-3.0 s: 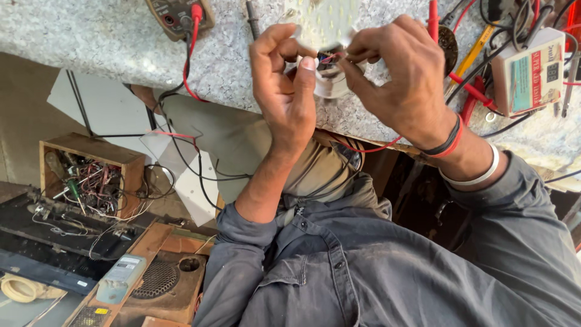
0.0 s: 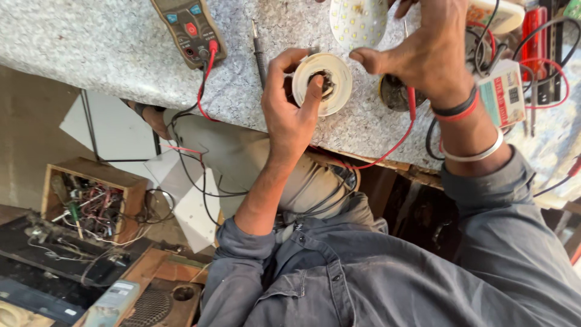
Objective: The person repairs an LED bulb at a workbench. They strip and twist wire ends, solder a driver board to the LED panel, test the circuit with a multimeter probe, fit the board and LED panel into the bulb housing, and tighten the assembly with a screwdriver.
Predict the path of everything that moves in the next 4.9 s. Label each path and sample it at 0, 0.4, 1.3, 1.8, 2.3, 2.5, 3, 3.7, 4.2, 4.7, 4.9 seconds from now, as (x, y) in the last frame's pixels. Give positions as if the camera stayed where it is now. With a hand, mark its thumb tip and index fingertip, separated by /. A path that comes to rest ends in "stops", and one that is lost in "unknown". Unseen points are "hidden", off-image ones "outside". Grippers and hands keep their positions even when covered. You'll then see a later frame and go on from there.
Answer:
round LED panel: (358, 20) (365, 15) (358, 24) (354, 31) (440, 1) (438, 2) (436, 4) (365, 39) (335, 55) (330, 65) (330, 69)
white bulb housing: (322, 84) (328, 79) (323, 80) (318, 75) (321, 75) (318, 73) (319, 69) (318, 67) (309, 75) stops
small driver board with wires: (324, 84) (330, 80) (320, 77) (313, 73) (321, 73) (322, 73) (319, 68) (318, 66) hidden hidden hidden
left hand: (321, 78)/(304, 58) (328, 77)/(323, 67) (329, 74)/(307, 61) (326, 67)/(315, 59) (331, 72)/(321, 66) (328, 70)/(319, 64) (325, 74)/(315, 58) (317, 70)/(309, 55) (321, 75)/(289, 32) (319, 74)/(293, 28) (298, 71)/(288, 31)
right hand: (349, 60)/outside (365, 54)/(401, 2) (354, 63)/outside (351, 74)/outside outside/(422, 6) outside/(423, 5) outside/(420, 11) (378, 79)/outside (335, 89)/(360, 6) (335, 93)/(332, 36) (335, 97)/(329, 45)

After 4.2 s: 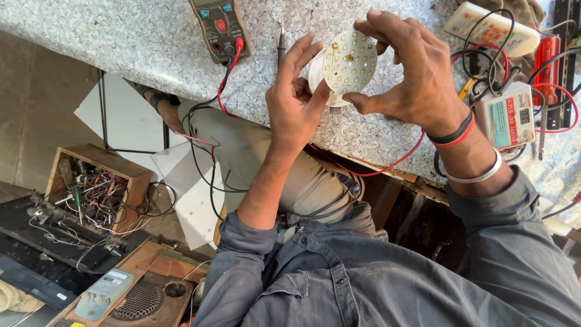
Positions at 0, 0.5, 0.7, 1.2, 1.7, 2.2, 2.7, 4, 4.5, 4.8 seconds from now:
round LED panel: (350, 62) (343, 72) (343, 75) (343, 73) (348, 56) (380, 35) (366, 44) (363, 57) (343, 69) (342, 67)
white bulb housing: (322, 80) (319, 75) (318, 79) (317, 74) (318, 59) (338, 61) (333, 70) (323, 73) (318, 69) (317, 67)
small driver board with wires: hidden hidden hidden hidden hidden (339, 59) (334, 68) (328, 74) hidden hidden
left hand: (334, 80)/(307, 37) (332, 80)/(312, 34) (312, 75)/(307, 37) (327, 81)/(301, 37) (321, 78)/(285, 34) (323, 80)/(290, 36) (332, 88)/(305, 29) (327, 71)/(316, 61) (310, 71)/(324, 48) (317, 72)/(325, 48)
right hand: (346, 95)/(378, 17) (345, 99)/(348, 44) (345, 103)/(344, 52) (345, 101)/(344, 48) (356, 75)/(363, 35) (388, 41)/(399, 23) (366, 58)/(392, 17) (369, 57)/(382, 20) (353, 71)/(368, 42) (353, 64)/(367, 41)

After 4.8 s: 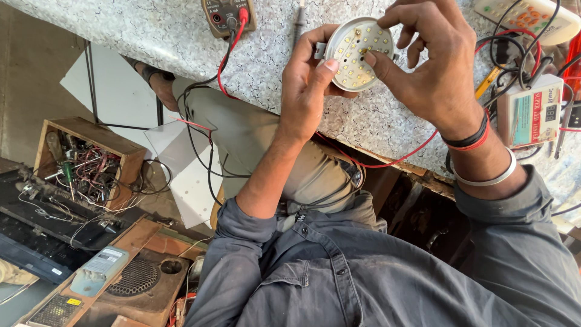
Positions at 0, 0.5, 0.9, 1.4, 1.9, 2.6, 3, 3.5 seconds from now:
white bulb housing: (330, 53) (333, 58) (325, 51) (326, 49) (327, 52) (325, 60) (322, 61) (319, 60)
left hand: (330, 59)/(339, 31) (347, 68)/(344, 34) (336, 59)/(336, 32) (321, 56)/(332, 33) (322, 58)/(334, 36) (339, 69)/(335, 43) (349, 71)/(334, 44) (348, 70)/(331, 44)
right hand: (371, 52)/(390, 27) (371, 54)/(380, 34) (354, 82)/(366, 29) (355, 82)/(370, 32) (353, 84)/(374, 40) (355, 85)/(375, 45) (356, 85)/(371, 48) (351, 87)/(369, 52)

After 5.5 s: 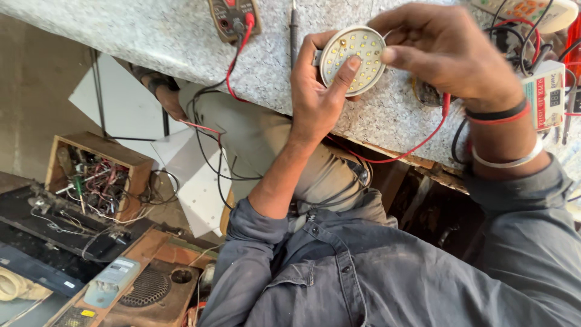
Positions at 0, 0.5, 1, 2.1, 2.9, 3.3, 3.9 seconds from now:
round LED panel: (353, 60) (347, 65) (339, 63) (356, 51) stops
white bulb housing: (323, 60) (318, 64) (310, 62) (327, 52) stops
left hand: (356, 61)/(344, 41) (350, 65)/(338, 47) (341, 63)/(331, 45) (359, 52)/(345, 36) (357, 47)/(342, 31) stops

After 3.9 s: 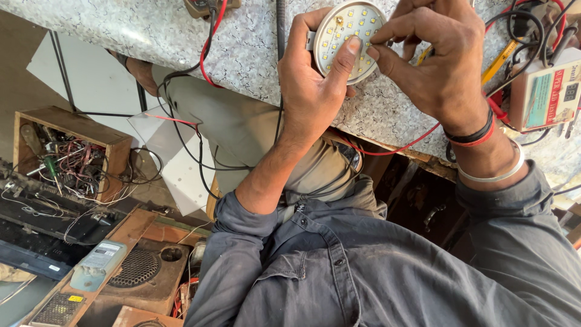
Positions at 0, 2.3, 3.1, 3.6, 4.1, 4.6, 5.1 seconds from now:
round LED panel: (350, 43) (326, 70) (328, 68) (332, 67) (332, 66) (333, 64) (329, 49)
white bulb housing: (317, 43) (298, 58) (300, 61) (302, 60) (301, 60) (303, 58) (297, 47)
left hand: (354, 44)/(337, 19) (339, 77)/(309, 48) (341, 75)/(313, 44) (344, 72)/(318, 42) (343, 73)/(317, 44) (346, 71)/(320, 41) (343, 55)/(313, 27)
right hand: (374, 50)/(384, 39) (580, 60)/outside outside outside outside outside (459, 35)/outside

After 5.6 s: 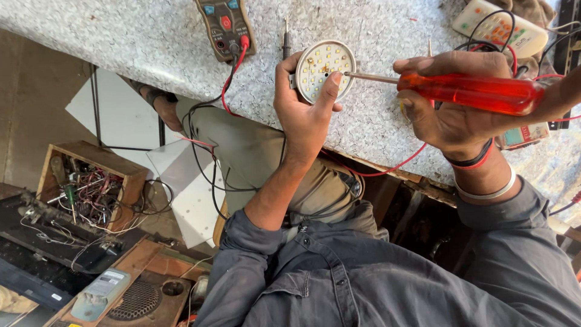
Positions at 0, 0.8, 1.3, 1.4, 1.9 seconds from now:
red-handled screwdriver: (458, 91) (453, 76) (444, 81) (448, 75) (452, 73)
right hand: (403, 91)/(460, 59) (415, 91)/(513, 42) (419, 94)/(497, 42) (429, 95)/(508, 38) (431, 90)/(501, 40)

